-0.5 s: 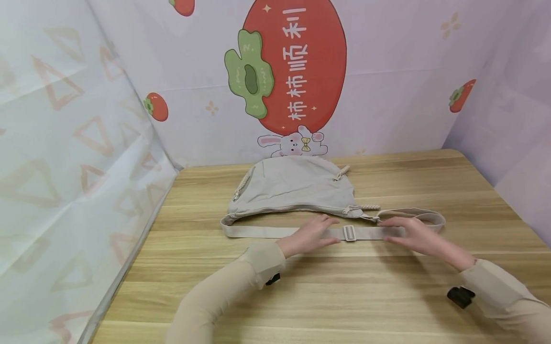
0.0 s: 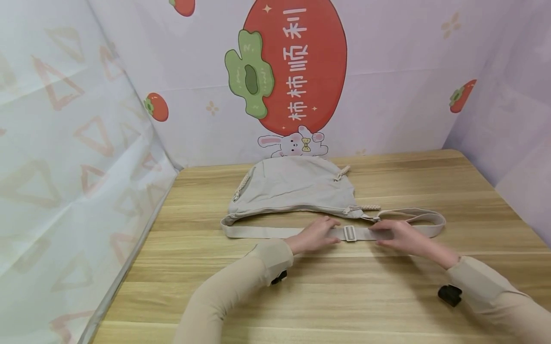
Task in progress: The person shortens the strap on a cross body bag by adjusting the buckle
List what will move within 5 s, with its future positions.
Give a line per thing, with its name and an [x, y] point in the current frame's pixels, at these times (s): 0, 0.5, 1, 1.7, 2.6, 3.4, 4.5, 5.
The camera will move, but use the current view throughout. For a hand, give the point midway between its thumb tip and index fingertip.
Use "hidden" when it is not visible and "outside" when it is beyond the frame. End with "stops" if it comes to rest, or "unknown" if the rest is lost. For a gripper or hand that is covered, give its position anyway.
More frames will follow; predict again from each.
left hand: [341, 234] [337, 235] [336, 232] [340, 227] [332, 227] [333, 235] [340, 233] [341, 229]
right hand: [375, 237] [372, 236] [367, 235] [360, 233] [358, 227] stops

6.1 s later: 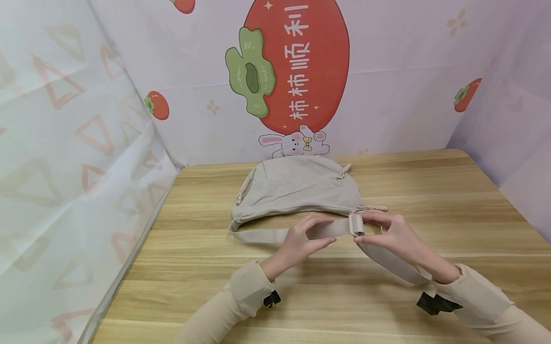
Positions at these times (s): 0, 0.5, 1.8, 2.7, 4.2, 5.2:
right hand: [356, 230] [352, 232] [344, 233] [339, 237] [345, 234] [362, 240]

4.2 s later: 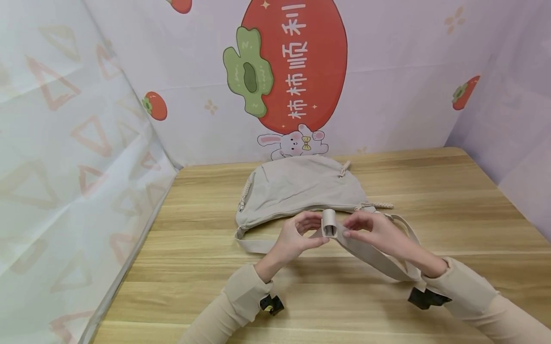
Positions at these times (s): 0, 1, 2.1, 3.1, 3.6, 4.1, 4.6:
left hand: [327, 229] [324, 233] [327, 234] [318, 231] [320, 234] [323, 232] [310, 233]
right hand: [344, 233] [362, 239] [336, 234] stops

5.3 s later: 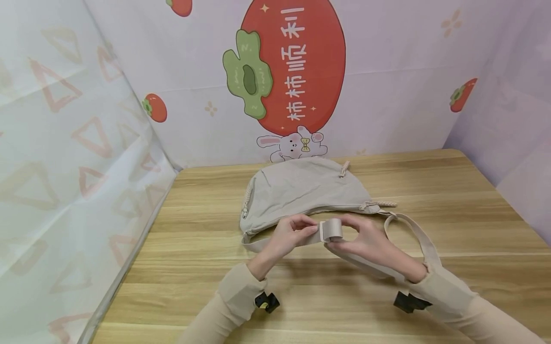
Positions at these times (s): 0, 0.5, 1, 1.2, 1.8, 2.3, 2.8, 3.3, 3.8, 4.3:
left hand: [318, 228] [317, 230] [305, 231] [304, 232] [305, 228] [310, 230] [315, 226] stops

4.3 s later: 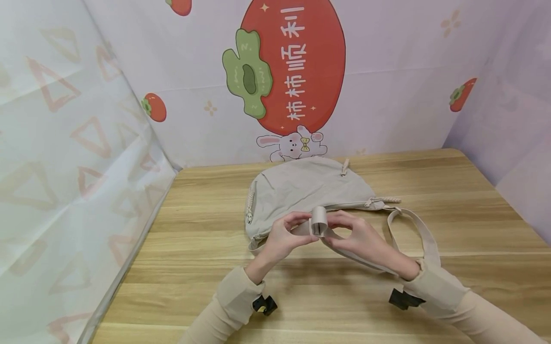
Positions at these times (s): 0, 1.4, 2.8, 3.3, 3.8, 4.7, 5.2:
left hand: [315, 228] [308, 225] [312, 229] [312, 228] [298, 228] [301, 233] [299, 232]
right hand: [323, 232] [348, 241] [320, 229] [316, 231] [316, 232] [309, 241] [309, 240]

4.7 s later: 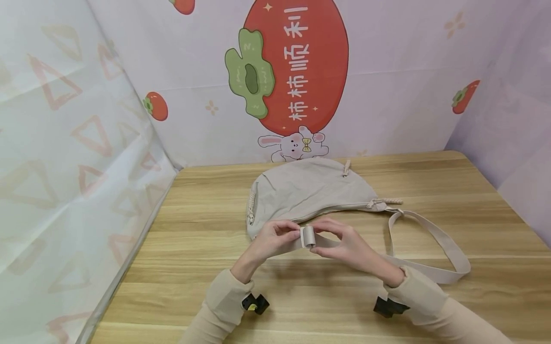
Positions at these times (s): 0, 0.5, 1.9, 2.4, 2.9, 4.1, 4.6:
left hand: [302, 234] [300, 233] [297, 234] [296, 236] [288, 241] [287, 229] [290, 235]
right hand: [311, 242] [311, 241] [304, 243] [304, 245] [305, 244] [295, 237] [295, 236]

